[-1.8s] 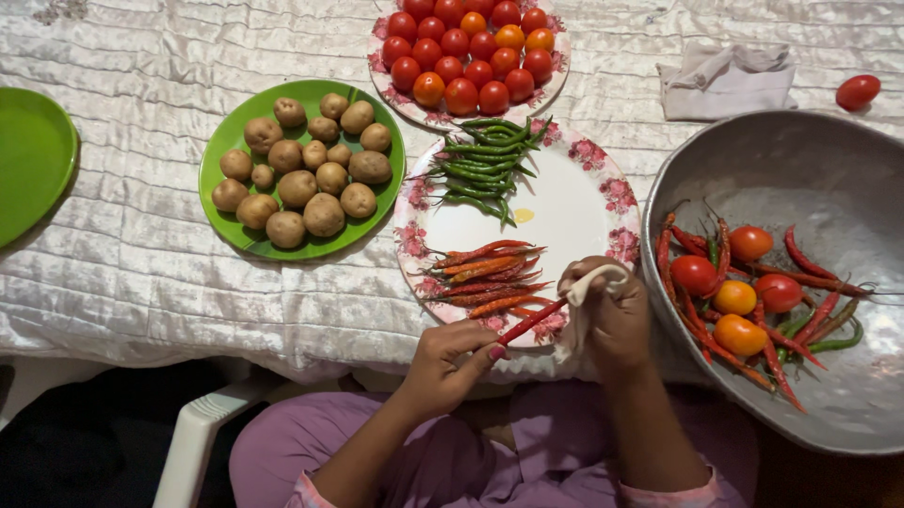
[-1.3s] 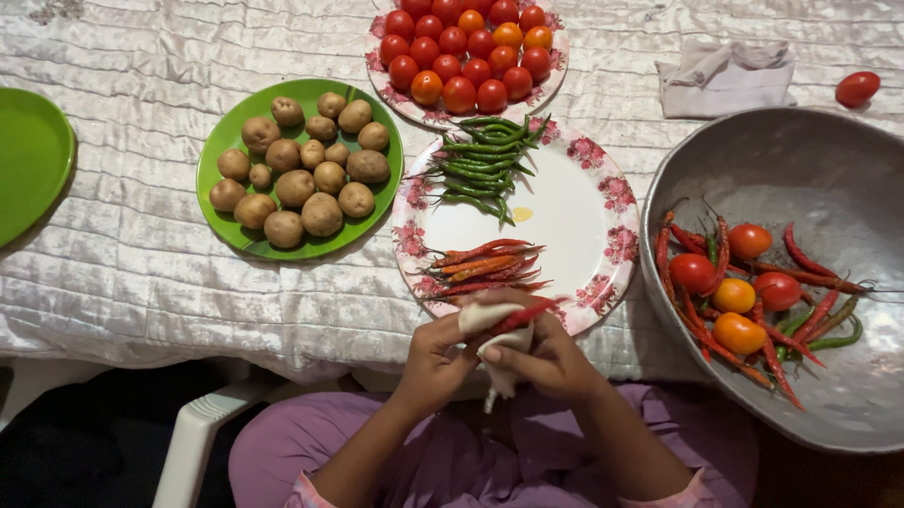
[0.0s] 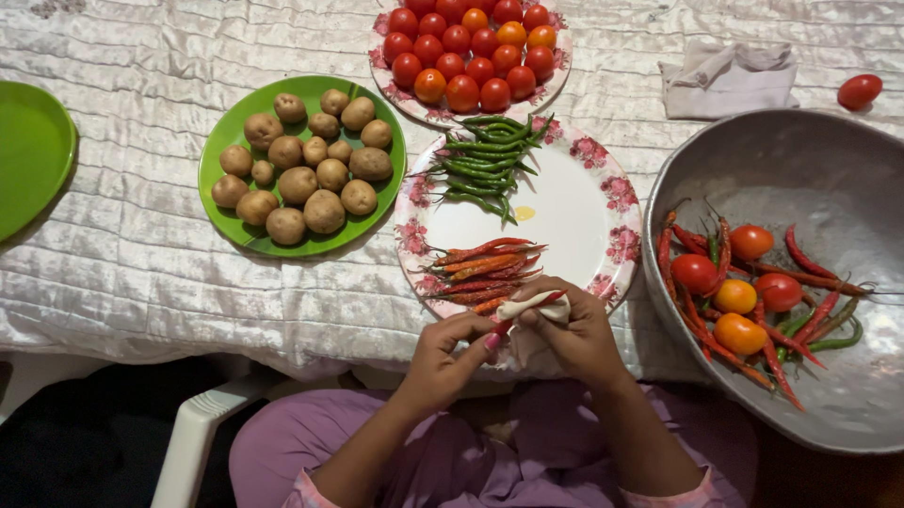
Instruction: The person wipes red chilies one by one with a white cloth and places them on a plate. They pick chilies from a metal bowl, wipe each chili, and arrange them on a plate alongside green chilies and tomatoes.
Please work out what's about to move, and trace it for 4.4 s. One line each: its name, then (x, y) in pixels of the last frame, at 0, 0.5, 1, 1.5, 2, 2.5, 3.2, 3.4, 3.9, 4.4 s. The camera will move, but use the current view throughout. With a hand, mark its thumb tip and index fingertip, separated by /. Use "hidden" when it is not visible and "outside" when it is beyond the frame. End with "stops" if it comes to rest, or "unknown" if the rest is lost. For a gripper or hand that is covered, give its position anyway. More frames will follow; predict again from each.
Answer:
white wiping cloth: (534, 308) (509, 335) (512, 329) (568, 291) (512, 325) (511, 341) (586, 295) (609, 285) (504, 348) (520, 340)
dark red chili: (525, 310) (521, 316) (520, 312) (520, 314) (503, 295) (523, 308) (537, 326) (532, 327) (512, 308) (532, 298)
left hand: (491, 341)/(501, 340) (487, 342)/(485, 336) (488, 338)/(490, 337) (495, 344)/(495, 347) (487, 329)/(489, 317) (495, 341)/(486, 336) (506, 362)/(508, 353) (504, 360)/(507, 352) (487, 346)/(488, 322) (491, 343)/(488, 338)
right hand: (523, 316)/(519, 302) (498, 336)/(493, 317) (507, 322)/(499, 307) (568, 277)/(555, 269) (495, 345)/(500, 286) (508, 327)/(499, 312) (585, 276)/(572, 263) (621, 259)/(606, 245) (487, 346)/(479, 313) (511, 320)/(501, 309)

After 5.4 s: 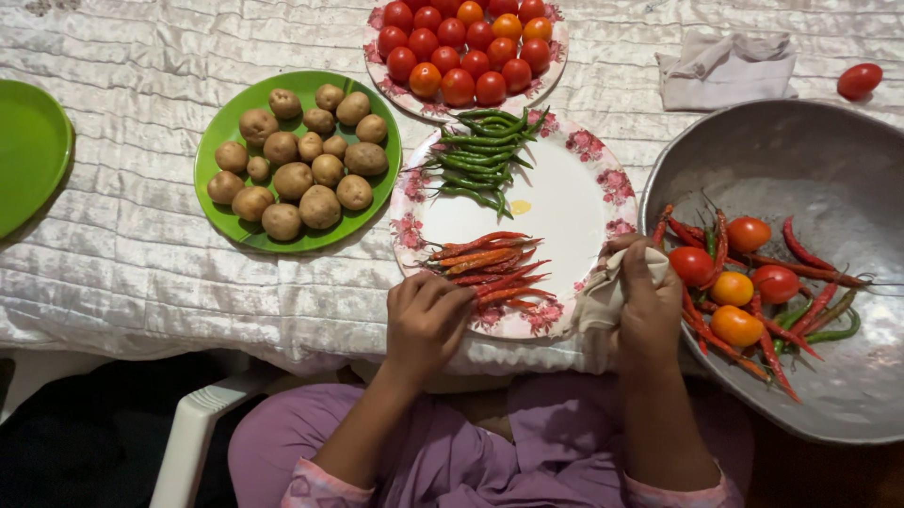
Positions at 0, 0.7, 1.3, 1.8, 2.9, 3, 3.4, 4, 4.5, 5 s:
white wiping cloth: (607, 292) (588, 291) (563, 276) hidden (580, 266) (577, 267) (560, 251) (504, 289) (534, 280) (489, 301)
dark red chili: (506, 281) (504, 274) (498, 272) hidden (485, 278) stops
long red chili: (770, 354) (770, 354) (770, 354) (770, 354) (784, 360) (817, 361) (831, 397) (495, 277) (505, 292) (489, 299)
left hand: (473, 306)/(470, 289) (469, 293)/(466, 276) (476, 298)/(477, 277) (633, 268)/(662, 252) (793, 356)/(785, 348) (821, 352)/(825, 345) (763, 375)/(792, 368) (482, 295)/(477, 277) (487, 327)/(480, 304) (474, 318)/(462, 308)
right hand: (638, 245)/(615, 249) (611, 249)/(592, 252) (558, 284)/(575, 233) (573, 243)/(553, 233) (599, 239)/(576, 239) (596, 241)/(574, 239) (594, 243)/(576, 230) (526, 293)/(494, 256) (523, 277)/(520, 259) (537, 315)/(478, 281)

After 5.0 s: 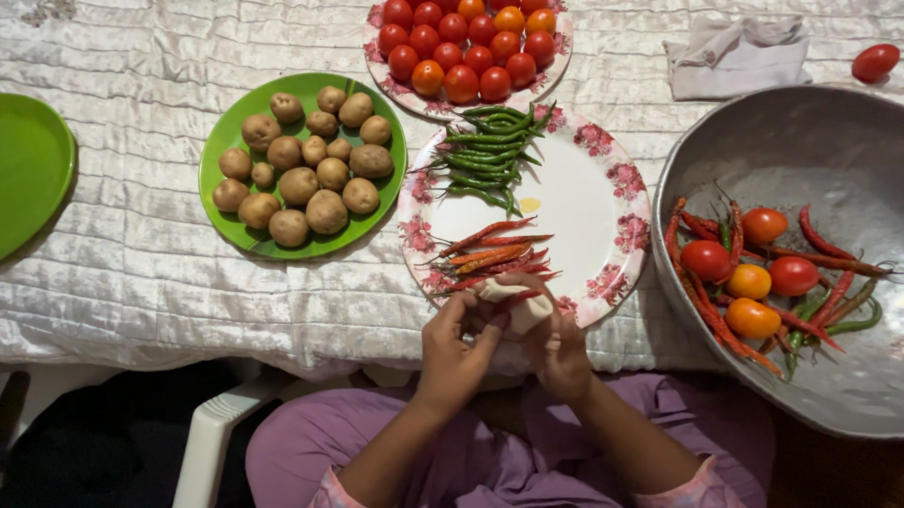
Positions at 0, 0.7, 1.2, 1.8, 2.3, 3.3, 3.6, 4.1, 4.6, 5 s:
white wiping cloth: (520, 302) (539, 304) (543, 306) (525, 329) (552, 291) (572, 272) (527, 314) (524, 308) (521, 312) (545, 295)
long red chili: (517, 299) (545, 293) (555, 322) (558, 352) (555, 278) (529, 286) (528, 303) (526, 301) (527, 318) (552, 289)
left hand: (502, 319)/(488, 309) (512, 331)/(497, 318) (510, 332)/(496, 315) (506, 338)/(482, 331) (524, 346)/(498, 335) (497, 323)/(497, 311) (498, 323)/(491, 318) (499, 326)/(497, 314) (503, 333)/(498, 320) (513, 337)/(507, 323)
right hand: (570, 314)/(507, 281) (521, 313)/(514, 294) (526, 321)/(507, 306) (512, 349)/(503, 323) (545, 287)/(530, 285) (575, 269)/(554, 253) (562, 327)/(506, 278) (539, 329)/(505, 280) (507, 333)/(497, 310) (537, 302)/(526, 290)

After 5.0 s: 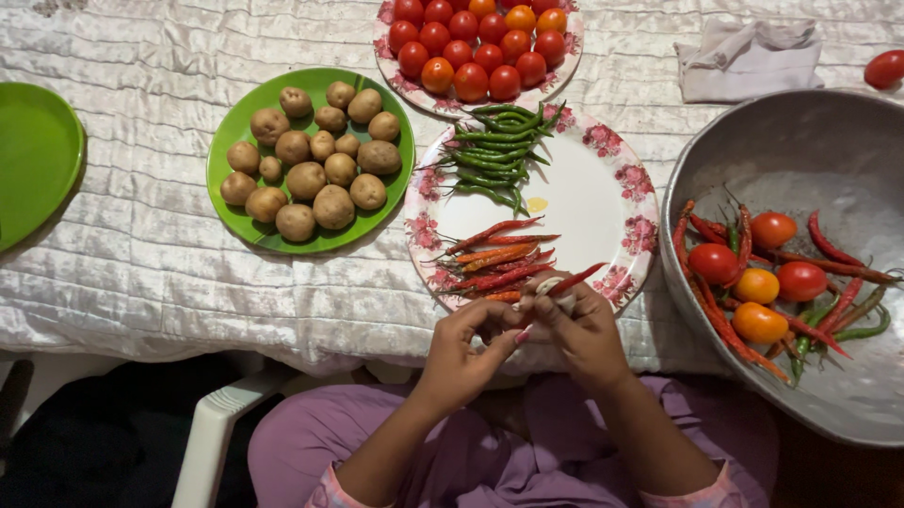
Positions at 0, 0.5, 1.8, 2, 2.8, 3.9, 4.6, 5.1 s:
white wiping cloth: (554, 294) (594, 264) (525, 309) (529, 305) (591, 272) (520, 310) (549, 295) (588, 269)
long red chili: (561, 288) (554, 296) (518, 295) (528, 290) (558, 289) (522, 296) (552, 278) (558, 283)
left hand: (521, 335)/(515, 321) (524, 339)/(517, 325) (503, 322)/(505, 303) (503, 322)/(504, 309) (521, 338)/(521, 325) (498, 316)/(508, 303) (510, 323)/(507, 314) (520, 333)/(517, 322)
right hand: (545, 301)/(534, 288) (584, 258)/(571, 252) (508, 326)/(499, 294) (515, 313)/(502, 293) (575, 269)/(564, 262) (502, 326)/(491, 293) (535, 295)/(523, 286) (573, 265)/(563, 257)

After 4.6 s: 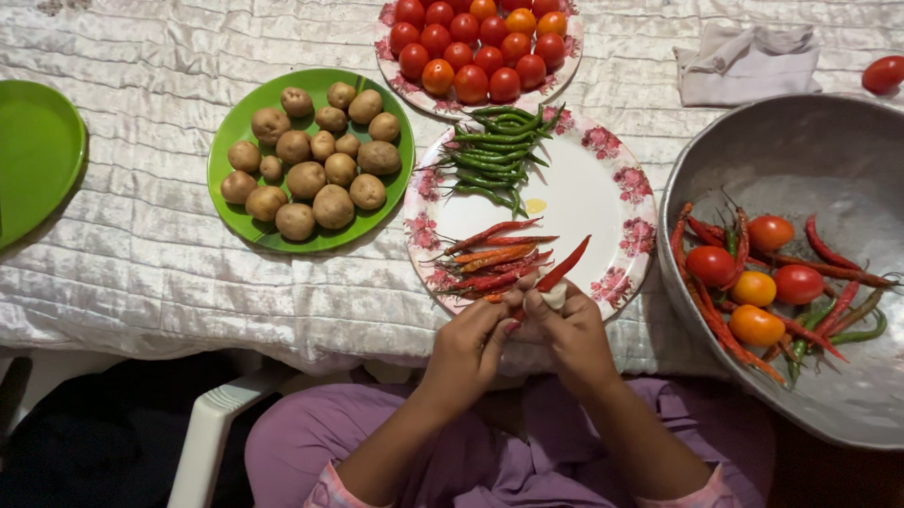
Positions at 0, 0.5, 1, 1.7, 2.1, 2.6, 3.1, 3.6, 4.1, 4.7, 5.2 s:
white wiping cloth: (551, 295) (590, 270) (630, 254) (543, 306) (585, 287) (609, 267) (635, 246) (621, 252) (615, 246) (603, 239) (622, 231)
long red chili: (554, 278) (560, 284) (561, 290) (552, 293) (564, 290) (560, 293) (504, 271) (504, 256) stops
left hand: (512, 322)/(509, 314) (522, 332)/(519, 321) (515, 327)/(512, 319) (514, 322)/(519, 306) (522, 334)/(523, 331) (519, 331)/(515, 320) (474, 295)/(469, 286) (465, 273)/(460, 256) (461, 280)/(457, 257) (464, 264)/(462, 248) (762, 267)/(778, 244)
right hand: (537, 295)/(525, 286) (574, 266)/(564, 258) (629, 238)/(618, 226) (522, 314)/(512, 302) (560, 286)/(544, 283) (586, 264)/(573, 261) (614, 237)/(601, 235) (603, 246)/(585, 242) (596, 236)/(595, 226) (578, 243)/(601, 214) (636, 240)/(655, 206)

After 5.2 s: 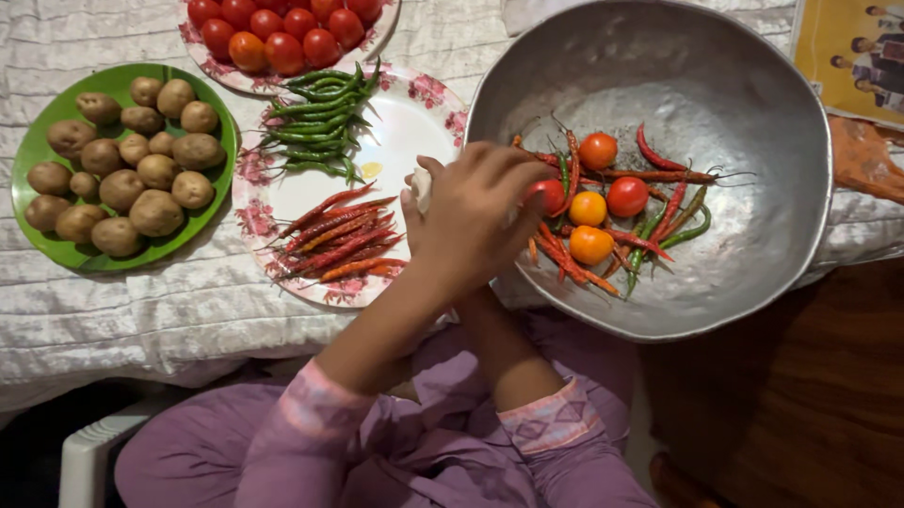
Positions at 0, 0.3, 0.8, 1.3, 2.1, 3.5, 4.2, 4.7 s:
white wiping cloth: (420, 188) (421, 188) (417, 186) (417, 184) (404, 203) (343, 275) (385, 240) (376, 235)
curved orange-red chili: (573, 169) (572, 178) (570, 193) (593, 166) (403, 140) (337, 265) (333, 258) (333, 250)
left hand: (533, 200)/(537, 175) (579, 179)/(589, 166) (568, 163)/(566, 159) (546, 160)/(563, 144) (358, 214)/(354, 196) (313, 311)/(315, 287) (310, 320)/(306, 291) (288, 303)/(291, 285)
right hand: (433, 194)/(448, 156) (409, 191)/(425, 158) (404, 189)/(419, 157) (396, 194)/(417, 161) (389, 210)/(394, 165) (304, 270)/(296, 263) (352, 229)/(339, 233) (342, 244)/(343, 202)

